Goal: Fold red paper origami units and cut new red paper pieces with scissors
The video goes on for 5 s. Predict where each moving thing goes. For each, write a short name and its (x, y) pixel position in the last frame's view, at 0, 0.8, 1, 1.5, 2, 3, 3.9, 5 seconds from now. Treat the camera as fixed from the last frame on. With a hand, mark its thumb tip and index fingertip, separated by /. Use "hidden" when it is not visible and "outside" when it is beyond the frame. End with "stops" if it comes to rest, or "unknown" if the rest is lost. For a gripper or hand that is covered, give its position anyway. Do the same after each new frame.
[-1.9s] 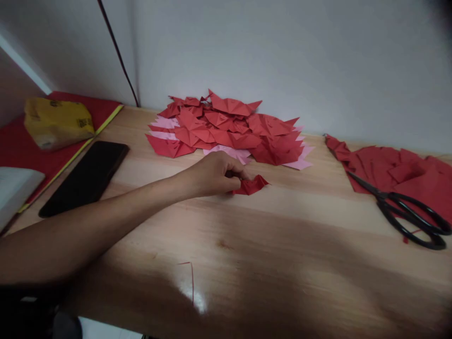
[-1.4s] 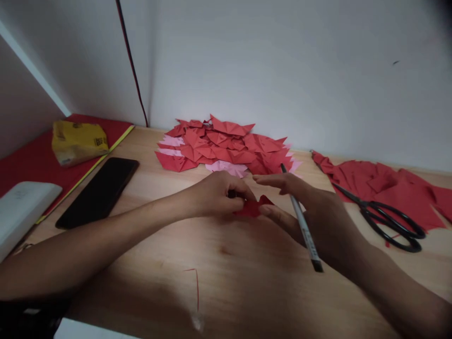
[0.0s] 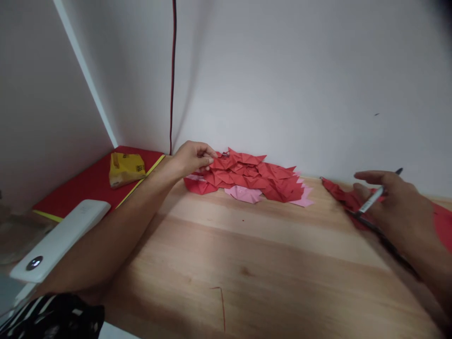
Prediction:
small red origami unit: (223, 163) (214, 158) stops
small red origami unit: (338, 193) (338, 193) (340, 194) (339, 187) (287, 197) (269, 220) (265, 219) (264, 218)
white pen with black ends: (376, 196) (364, 202) (370, 201) (359, 203) (336, 231) (325, 229) (324, 242) (319, 242)
left hand: (215, 164)/(218, 160) (202, 154)/(205, 153) (200, 151)/(205, 147) (230, 174)/(245, 178) (262, 203)/(268, 178) (251, 218)/(266, 220) (252, 219)/(265, 226) (253, 219)/(266, 227)
right hand: (354, 186)/(358, 178) (348, 195)/(350, 192) (350, 193)/(354, 190) (341, 196)/(343, 191) (307, 215)/(302, 214) (298, 205)/(288, 200) (277, 223)/(277, 229) (275, 223)/(275, 226)

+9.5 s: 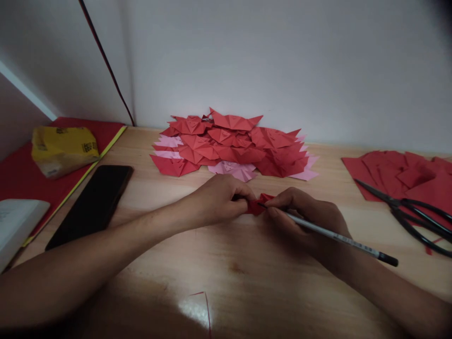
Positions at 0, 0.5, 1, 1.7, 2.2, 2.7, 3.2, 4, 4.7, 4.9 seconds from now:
white pen with black ends: (330, 234) (329, 234) (339, 234) (333, 232) stops

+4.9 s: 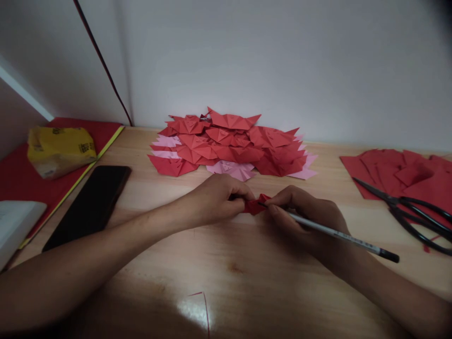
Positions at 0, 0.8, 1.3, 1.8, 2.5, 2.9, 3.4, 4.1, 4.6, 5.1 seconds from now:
small red origami unit: (256, 205) (257, 205) (256, 205) (255, 206) (255, 205) (255, 205) (257, 205) (256, 206) (260, 199) (212, 124)
white pen with black ends: (331, 232) (340, 234) (331, 231) (331, 232) (330, 232) (330, 232) (334, 225) (307, 226) (309, 215) (311, 219)
left hand: (240, 204)/(258, 209) (239, 204)/(257, 209) (242, 204)/(258, 209) (241, 204)/(257, 210) (240, 204)/(258, 209) (241, 203)/(258, 209) (239, 204)/(256, 210) (241, 205)/(259, 210) (241, 195)/(254, 197) (199, 121)/(199, 118)
right hand: (270, 208)/(271, 212) (275, 206)/(275, 211) (272, 208)/(272, 213) (271, 208)/(271, 212) (272, 208)/(271, 213) (272, 208)/(270, 212) (278, 195)/(276, 190) (271, 198)/(269, 193) (278, 193)/(275, 189) (278, 192)/(273, 190)

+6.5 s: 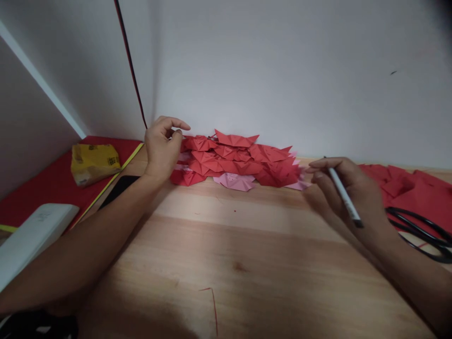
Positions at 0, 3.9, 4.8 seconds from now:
white pen with black ends: (343, 192) (320, 198) (320, 198)
large red paper sheet: (58, 186) (58, 186) (11, 86)
yellow tissue packet: (95, 164) (68, 151) hidden
left hand: (178, 134)/(189, 129) (99, 162)/(102, 160) outside

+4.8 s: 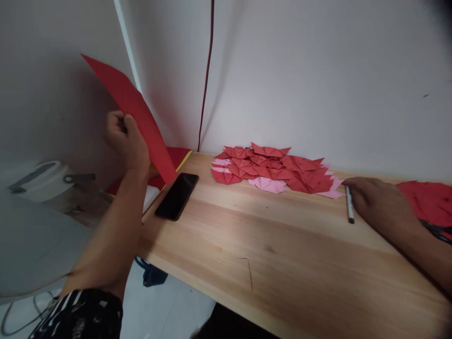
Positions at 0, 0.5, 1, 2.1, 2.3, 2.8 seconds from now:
large red paper sheet: (136, 115) (187, 230) (327, 284) (303, 273) (304, 273) (310, 282)
left hand: (127, 121)/(129, 121) (155, 116)/(163, 129) outside (275, 211)/(279, 215) (275, 211)/(278, 213) (262, 199)/(271, 201)
right hand: (352, 188)/(342, 184) (373, 173)/(359, 163) outside/(411, 146) outside outside/(299, 301) outside/(304, 322)

